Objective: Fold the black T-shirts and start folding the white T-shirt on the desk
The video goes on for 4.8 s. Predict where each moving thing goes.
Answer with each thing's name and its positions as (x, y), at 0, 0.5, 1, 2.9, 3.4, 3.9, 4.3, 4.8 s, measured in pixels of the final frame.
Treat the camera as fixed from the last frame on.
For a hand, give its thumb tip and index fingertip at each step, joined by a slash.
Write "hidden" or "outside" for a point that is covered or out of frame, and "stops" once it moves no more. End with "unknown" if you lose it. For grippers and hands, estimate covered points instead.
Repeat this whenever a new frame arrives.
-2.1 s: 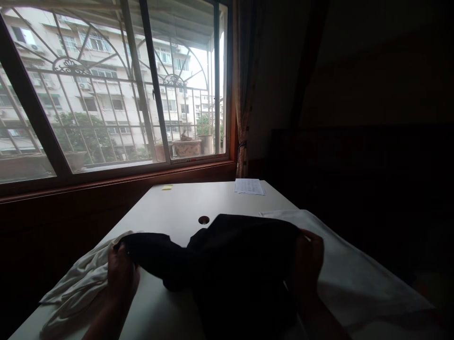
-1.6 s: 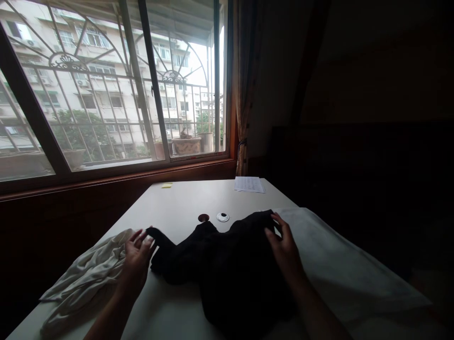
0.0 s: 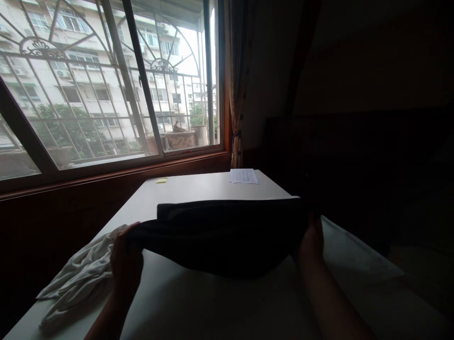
plain black T-shirt: (223, 236) (221, 255) (215, 257) hidden hidden (131, 238) (101, 253) (101, 253)
white T-shirt: (344, 250) (344, 250) (344, 250) (344, 250) (344, 250) (344, 250) (344, 250) (315, 243)
right hand: (309, 211)/(305, 205) (299, 217)/(310, 210) (223, 258)/(217, 248) (255, 225)/(247, 226) (247, 228)/(239, 229) (236, 237)/(230, 240) (247, 233)/(240, 231) (312, 216)/(314, 232)

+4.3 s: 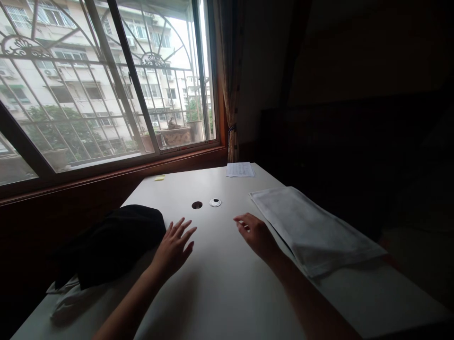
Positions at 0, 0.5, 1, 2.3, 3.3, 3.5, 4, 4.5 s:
white T-shirt: (312, 229) (301, 228) (302, 227) (202, 263) (211, 276) (209, 274) (186, 237) (210, 210)
left hand: (190, 242)/(198, 229) (191, 247)/(197, 237) (191, 248)/(197, 242) (190, 243)/(194, 232) (180, 242)/(182, 251) (180, 240)/(183, 243) (156, 190)/(156, 197) (166, 183)/(171, 178)
right hand: (240, 223)/(234, 222) (302, 204)/(304, 220) (298, 202)/(298, 203) (238, 174)/(242, 174) (213, 262)/(212, 250) (213, 248)/(208, 233) (219, 213)/(220, 220) (300, 170)/(296, 175)

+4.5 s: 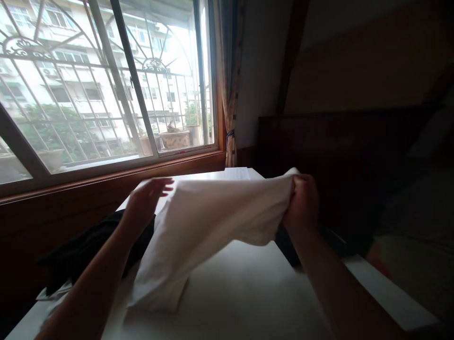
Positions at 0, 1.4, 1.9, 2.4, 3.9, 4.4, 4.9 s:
white T-shirt: (209, 217) (239, 236) (252, 151) (227, 221) (214, 182) hidden hidden
left hand: (166, 188)/(170, 184) (176, 208)/(176, 211) (132, 130)/(132, 133) (167, 180)/(170, 181) (220, 219)/(205, 190) unknown
right hand: (294, 179)/(290, 183) (309, 208)/(320, 192) (362, 173)/(400, 145) (297, 186)/(297, 172) (234, 156)/(218, 159) (259, 195)/(251, 192) (286, 224)/(283, 220)

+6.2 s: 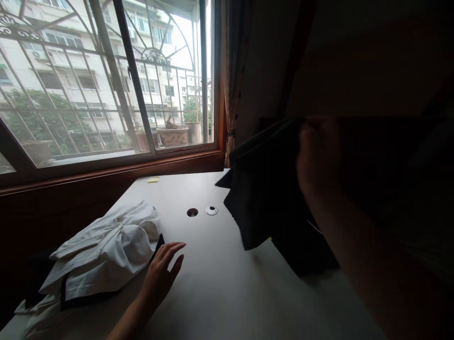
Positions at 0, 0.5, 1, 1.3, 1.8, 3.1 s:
plain black T-shirt: (268, 184) (213, 276) (201, 272) (206, 272) (224, 257) (221, 270)
left hand: (182, 258)/(186, 247) (181, 267)/(182, 263) (164, 246)/(161, 233) (177, 248)/(164, 230) (161, 243)/(146, 230) (157, 253)/(159, 251)
right hand: (304, 126)/(296, 123) (236, 212)/(234, 211) (219, 281)/(217, 282) (238, 238)/(235, 237) (264, 225)/(260, 222) (242, 193)/(241, 192)

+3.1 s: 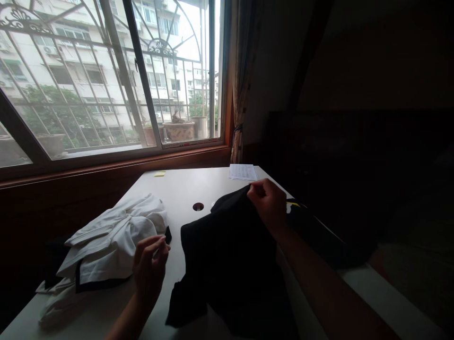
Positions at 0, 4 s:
right hand: (251, 189)/(250, 187) (265, 238)/(261, 242)

